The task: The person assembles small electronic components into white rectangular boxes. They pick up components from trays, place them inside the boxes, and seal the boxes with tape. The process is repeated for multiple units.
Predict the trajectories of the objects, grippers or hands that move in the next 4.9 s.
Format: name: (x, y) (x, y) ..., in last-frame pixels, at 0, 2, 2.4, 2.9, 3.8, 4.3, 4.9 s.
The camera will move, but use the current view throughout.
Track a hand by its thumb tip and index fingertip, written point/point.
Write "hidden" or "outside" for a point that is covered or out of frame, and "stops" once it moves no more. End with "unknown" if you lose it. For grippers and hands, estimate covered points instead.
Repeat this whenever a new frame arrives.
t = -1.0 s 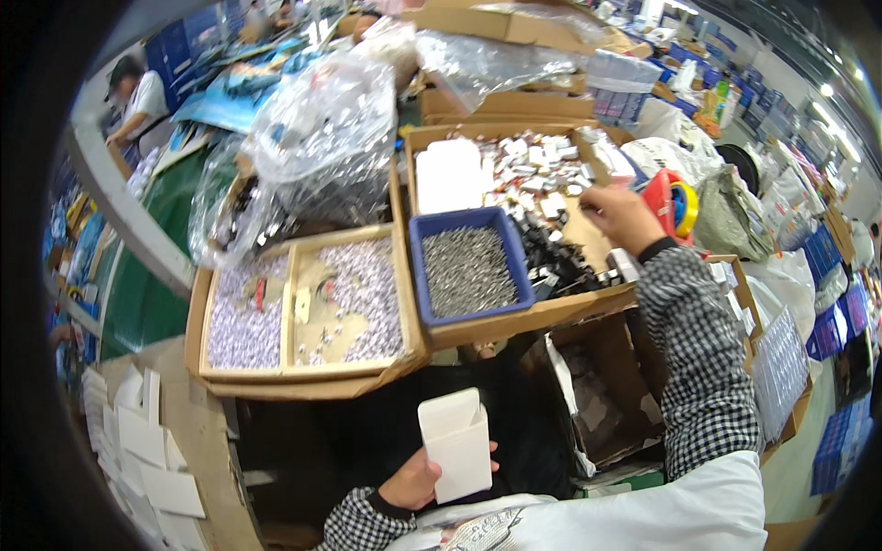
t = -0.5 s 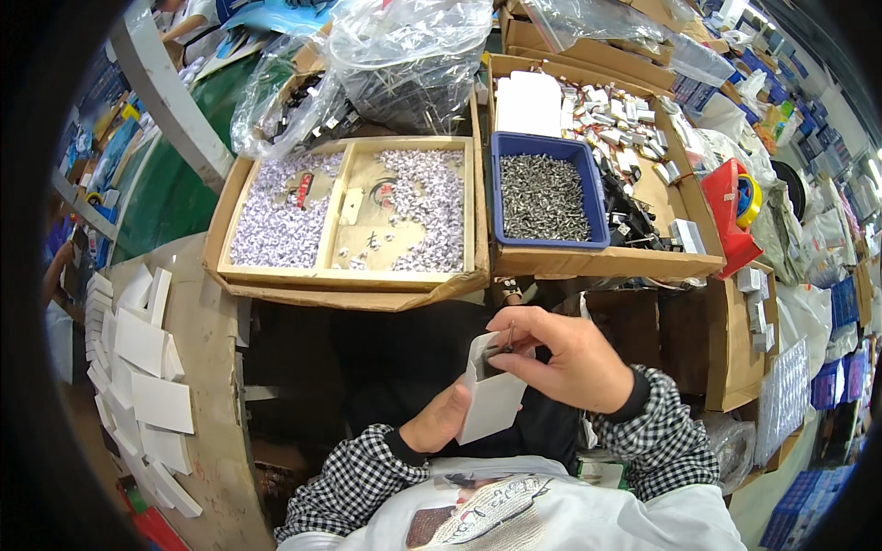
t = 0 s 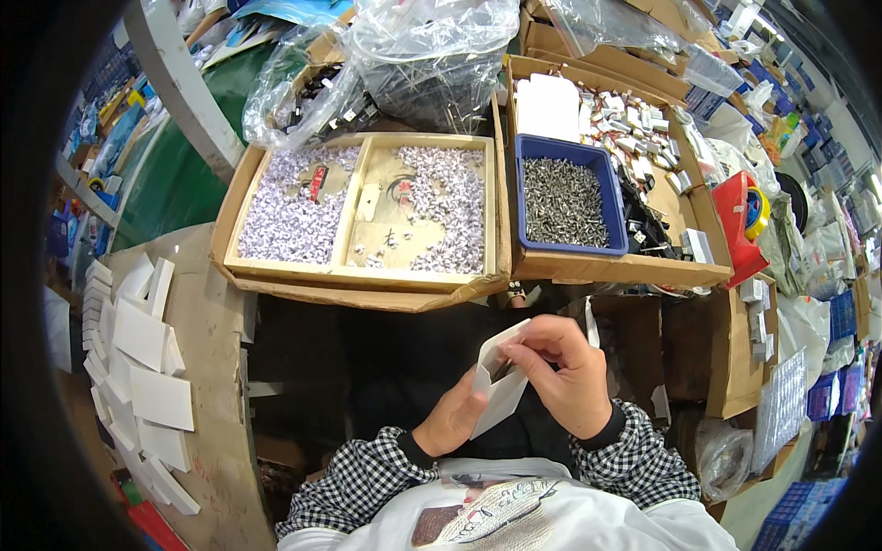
white cardboard box: (498, 384) (460, 364) (460, 364) (467, 365) (439, 367) (461, 389) (522, 404)
pinch of small lilac parts: hidden hidden (440, 205) (420, 188) (332, 188) hidden hidden
left hand: (478, 390)/(505, 352) (410, 371)/(481, 335) (408, 375)/(476, 340) (418, 373)/(479, 349) (378, 370)/(462, 343) (393, 378)/(494, 348) (460, 389)/(523, 368)
right hand: (511, 352)/(510, 344) (436, 192)/(430, 185) (448, 206)/(448, 196) (429, 189)/(423, 185) (332, 186)/(340, 176) (488, 366)/(443, 345) (545, 375)/(546, 365)

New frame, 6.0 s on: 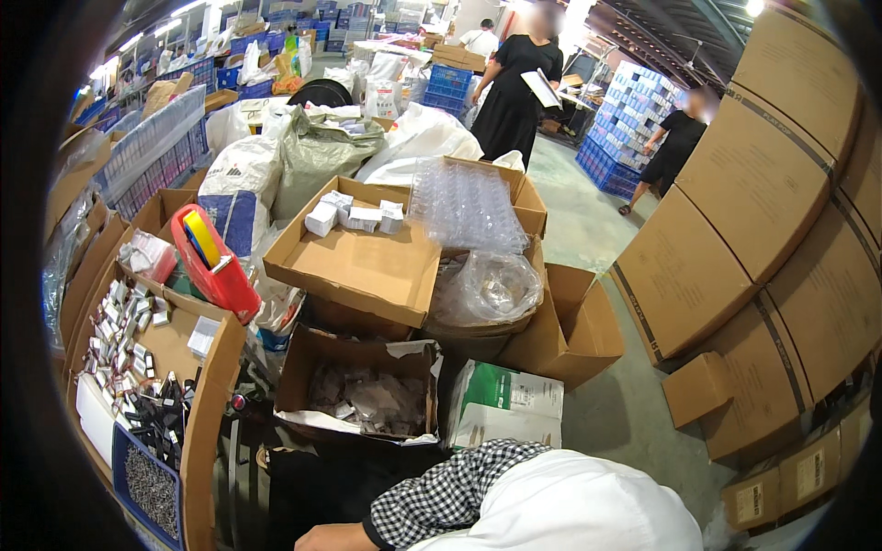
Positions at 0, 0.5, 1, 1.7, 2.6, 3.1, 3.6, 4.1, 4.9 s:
piece of clear tape: hidden hidden hidden hidden hidden hidden hidden (230, 252) (244, 277)
right hand: outside outside outside outside outside outside (248, 318)/(246, 311) (234, 240)/(234, 247) (248, 265)/(247, 271)

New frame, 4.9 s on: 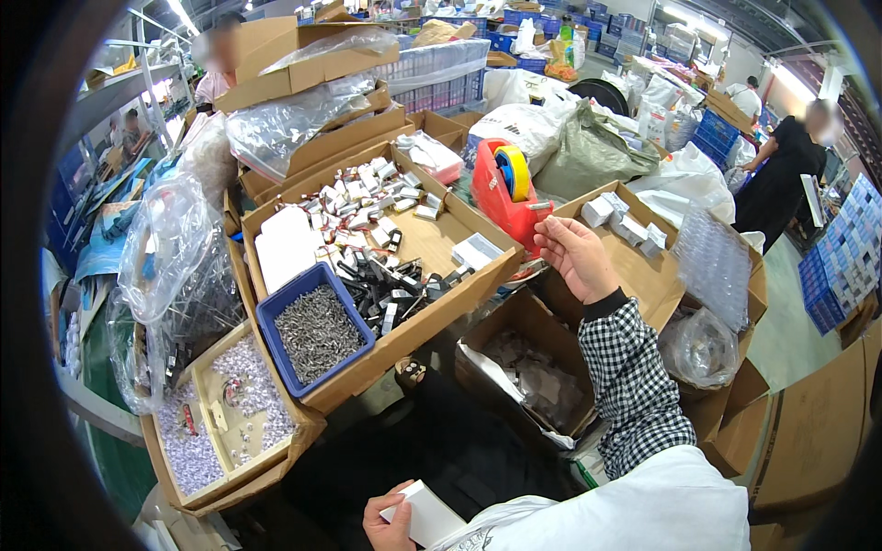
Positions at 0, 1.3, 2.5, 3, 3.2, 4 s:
white cardboard box: hidden (420, 513) (437, 505) (189, 545) hidden hidden
right hand: (553, 218)/(545, 221) (430, 481)/(415, 458) (424, 498)/(414, 490) (390, 502)/(381, 498) (403, 508)/(397, 508) (315, 409)/(302, 404)

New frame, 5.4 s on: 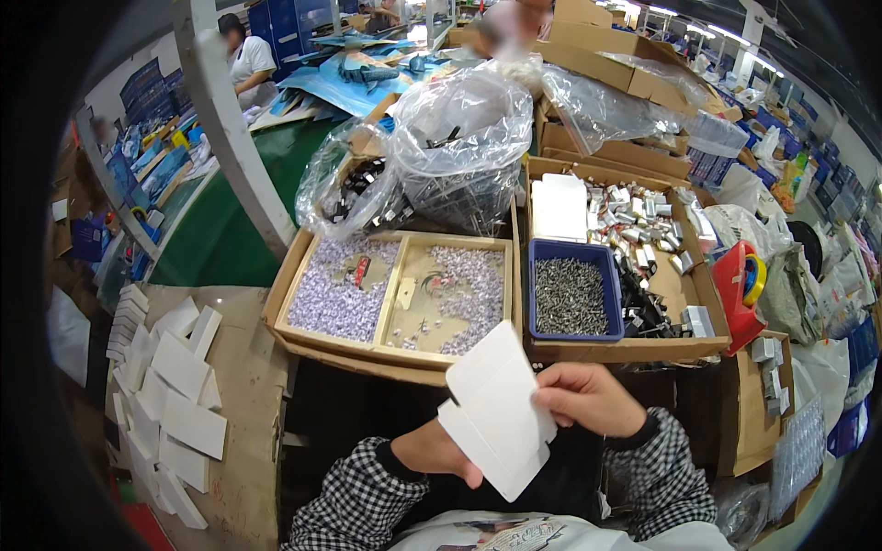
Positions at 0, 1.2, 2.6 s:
white cardboard box: (498, 409) (514, 415) (520, 464)
left hand: (476, 479)/(518, 388) (517, 453)/(485, 400) (499, 458)/(503, 432)
right hand: (540, 389)/(528, 391) (544, 439)/(543, 399) (540, 459)/(536, 438)

